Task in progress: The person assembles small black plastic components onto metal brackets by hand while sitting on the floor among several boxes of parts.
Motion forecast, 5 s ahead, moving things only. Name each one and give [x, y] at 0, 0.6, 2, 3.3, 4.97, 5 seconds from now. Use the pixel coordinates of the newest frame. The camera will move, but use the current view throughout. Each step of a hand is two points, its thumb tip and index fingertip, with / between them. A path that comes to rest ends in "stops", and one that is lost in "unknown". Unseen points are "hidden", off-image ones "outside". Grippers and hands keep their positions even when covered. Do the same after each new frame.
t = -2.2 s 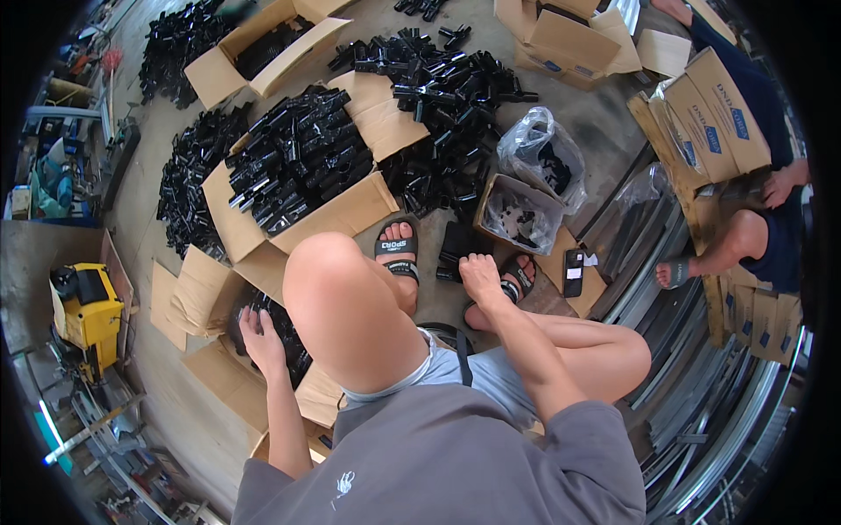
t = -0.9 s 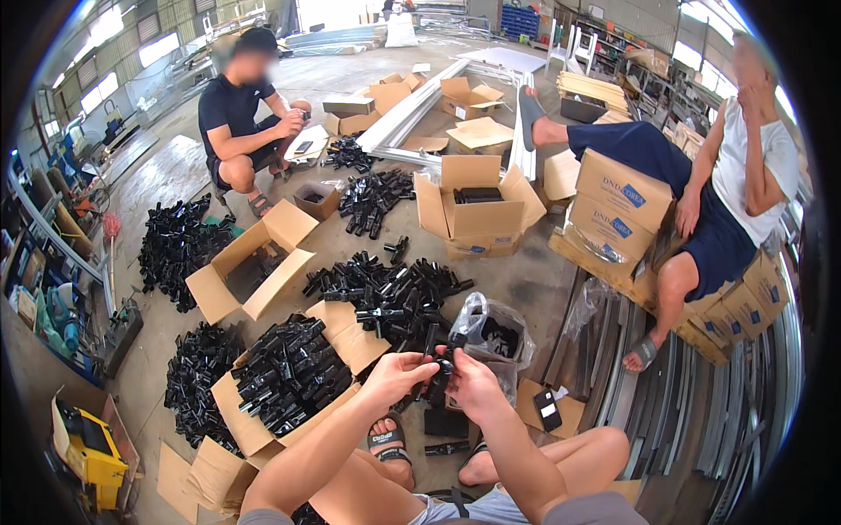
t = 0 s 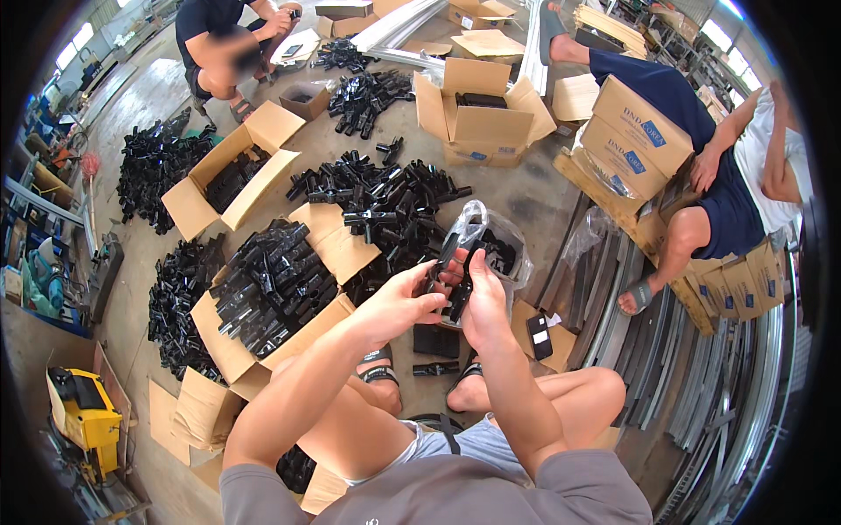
black two-piece metal pipe joint bracket: [455, 272] [460, 274] [429, 282] [430, 278] [438, 287] [438, 287]
left hand: [450, 298]/[454, 273] [460, 315]/[447, 280] [412, 310]/[409, 287] [401, 298]/[406, 288] [412, 311]/[416, 299] [412, 312]/[416, 300]
right hand: [484, 250]/[455, 252] [481, 254]/[462, 247] [534, 229]/[531, 232] [463, 263]/[460, 263] [453, 290]/[454, 282] [453, 289]/[454, 281]

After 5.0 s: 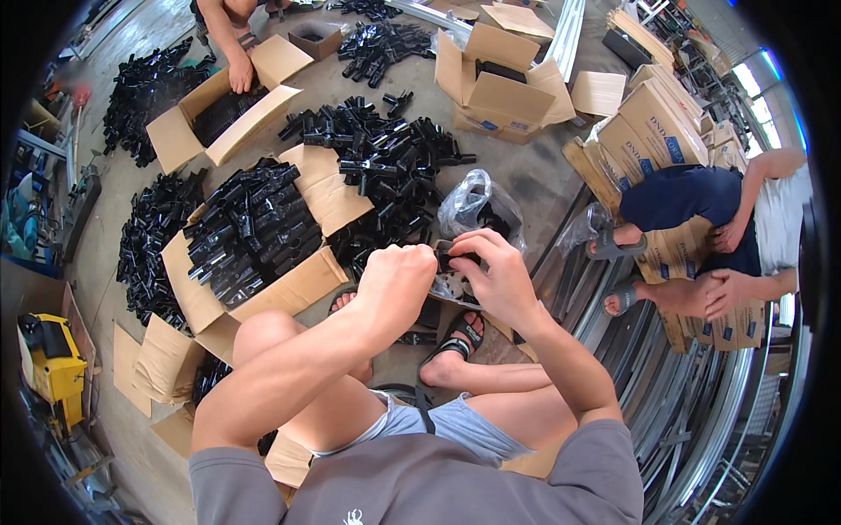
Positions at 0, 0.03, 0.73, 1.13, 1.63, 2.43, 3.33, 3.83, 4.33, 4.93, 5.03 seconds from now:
black two-piece metal pipe joint bracket: [440, 256] [440, 256] [442, 261] [448, 255] [453, 243] [462, 245] [472, 244] [470, 247] [461, 216] [459, 193] [459, 197]
left hand: [406, 278]/[414, 266] [406, 279]/[414, 266] [406, 280]/[414, 269] [418, 281]/[430, 248] [435, 279]/[458, 218] [443, 292]/[462, 229] [454, 291]/[471, 224] [454, 295]/[471, 223] [463, 271]/[451, 195] [466, 247]/[443, 172] [466, 248]/[444, 172]
right hand: [456, 262]/[459, 253] [457, 261]/[459, 252] [462, 263]/[463, 253] [463, 250]/[459, 240] [492, 232]/[488, 203] [490, 235]/[486, 211] [498, 231]/[492, 211] [496, 228]/[493, 208] [473, 248]/[471, 252] [465, 288]/[467, 286] [463, 289]/[465, 285]

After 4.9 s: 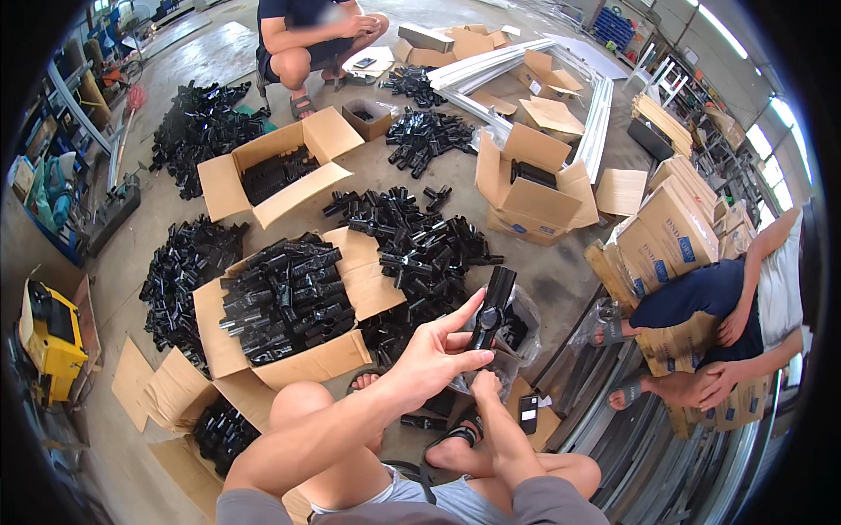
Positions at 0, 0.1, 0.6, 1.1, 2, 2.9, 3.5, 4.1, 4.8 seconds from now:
black two-piece metal pipe joint bracket: [490, 312] [490, 316] [487, 319] [485, 318] [481, 313] [484, 320] [486, 326] [489, 335] [481, 344]
left hand: [491, 359]/[478, 290] [491, 360]/[479, 291] [487, 364]/[476, 297] [484, 362]/[470, 296] [480, 362]/[466, 295] [477, 372]/[470, 299] [479, 377]/[474, 302] [481, 385]/[482, 311] [468, 391]/[473, 320]
right hand: [478, 380]/[479, 379] [476, 381]/[478, 378] [470, 383]/[474, 381] [474, 382]/[477, 377] [512, 331]/[508, 320] [500, 321]/[507, 308] [512, 315]/[500, 324] [517, 324]/[507, 329] [509, 329]/[496, 336]

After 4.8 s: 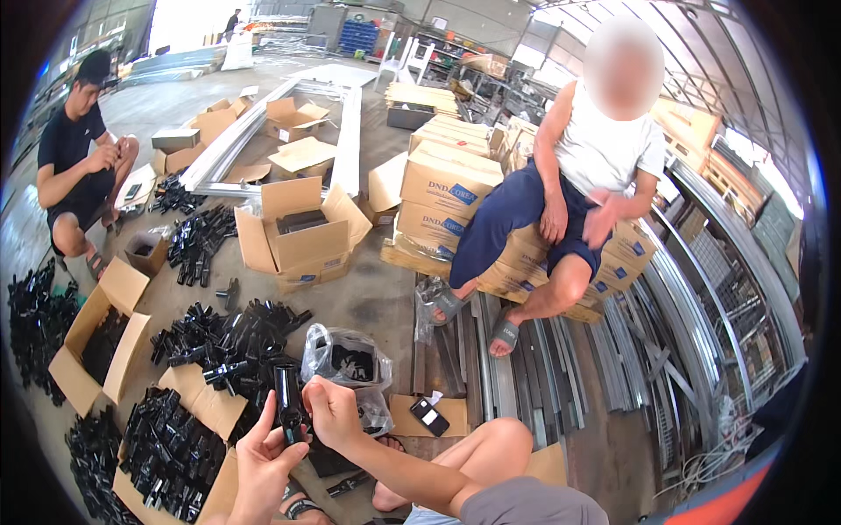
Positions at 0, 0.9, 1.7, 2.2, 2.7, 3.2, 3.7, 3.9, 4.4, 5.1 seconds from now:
black two-piece metal pipe joint bracket: [289, 409] [302, 424] [261, 416] [298, 431] [292, 420] [286, 433] [286, 428] [284, 425] [272, 418] [274, 432]
left hand: [304, 452]/[269, 395] [302, 461]/[289, 402] [257, 420]/[268, 421] [302, 450]/[302, 432] [298, 449]/[284, 432] [279, 458]/[267, 438] [281, 449]/[267, 433] [280, 448]/[267, 429] [269, 443]/[257, 424] [263, 455]/[260, 441]
right hand: [302, 384]/[302, 394] [322, 397]/[311, 386] [280, 467]/[278, 447] [303, 420]/[292, 402] [314, 388]/[299, 380] [351, 359]/[352, 357] [337, 361]/[338, 361] [333, 360]/[335, 359] [336, 342]/[339, 340] [287, 425]/[284, 419]

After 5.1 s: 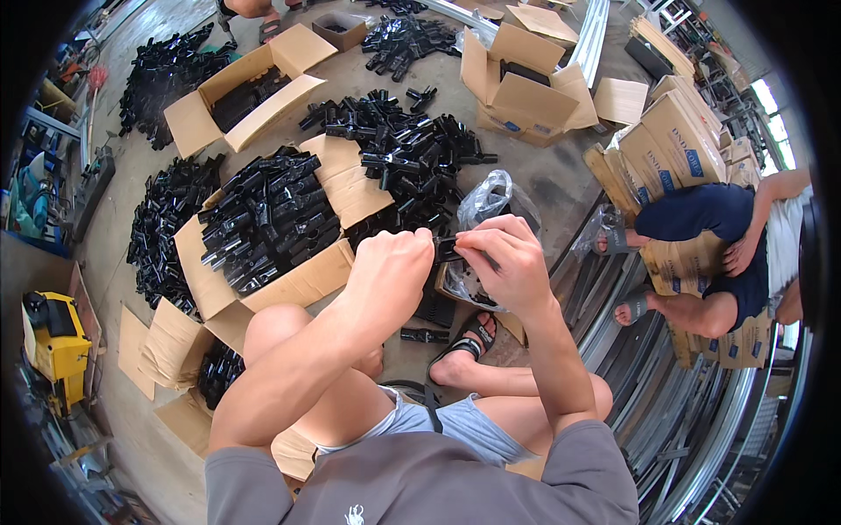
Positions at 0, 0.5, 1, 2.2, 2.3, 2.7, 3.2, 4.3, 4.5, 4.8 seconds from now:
black two-piece metal pipe joint bracket: [440, 249] [439, 251] [447, 248] [463, 171] [454, 169] [455, 174] [464, 173] [474, 190] [474, 191] [481, 196]
left hand: [404, 267]/[413, 251] [404, 268]/[411, 253] [420, 270]/[439, 228] [453, 208]/[435, 154] [452, 208]/[432, 154] [452, 207]/[433, 152] [457, 211]/[437, 153] [472, 236]/[459, 164] [473, 237]/[462, 164] [477, 241]/[468, 169]
right hand: [461, 250]/[466, 242] [462, 253]/[465, 247] [474, 249]/[476, 234] [469, 282]/[470, 280] [467, 281]/[468, 279] [466, 279]/[464, 281] [492, 247]/[494, 243] [502, 183]/[507, 172] [509, 175]/[499, 182] [525, 185]/[507, 191]

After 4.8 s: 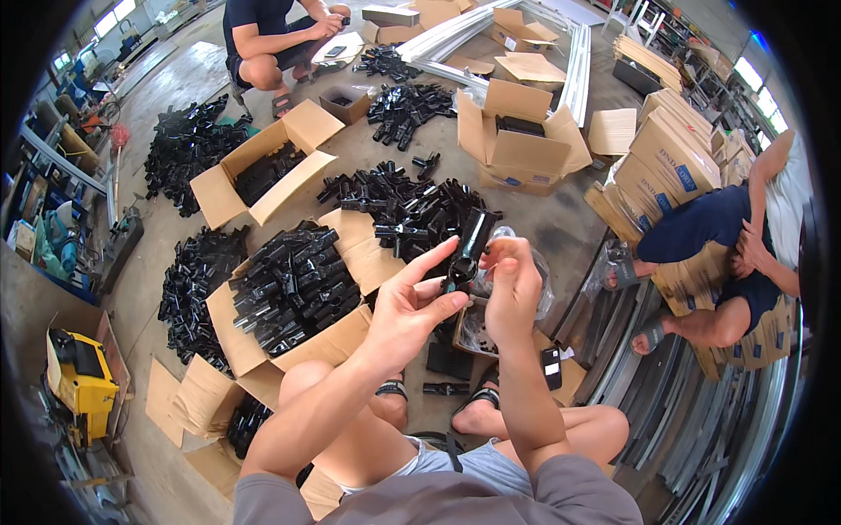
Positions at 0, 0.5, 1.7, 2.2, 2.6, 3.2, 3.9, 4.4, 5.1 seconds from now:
black two-piece metal pipe joint bracket: [465, 261] [468, 265] [239, 425] hidden hidden hidden hidden hidden hidden
black two-piece metal pipe joint bracket: hidden hidden hidden hidden hidden hidden [463, 289] [474, 297] [488, 297]
left hand: [464, 300]/[453, 240] [466, 303]/[457, 244] [243, 441]/[231, 431] [204, 391]/[201, 385] [309, 325]/[304, 310] [443, 307]/[443, 293] [438, 331]/[434, 310] [454, 317]/[451, 309] [472, 335]/[463, 315]
right hand: [499, 248]/[489, 253] [499, 245]/[485, 263] [520, 298]/[511, 311] [508, 315]/[501, 323] [441, 397]/[443, 388] [447, 394]/[445, 382] [455, 297]/[454, 283] [493, 287]/[476, 276] [530, 286]/[498, 272]

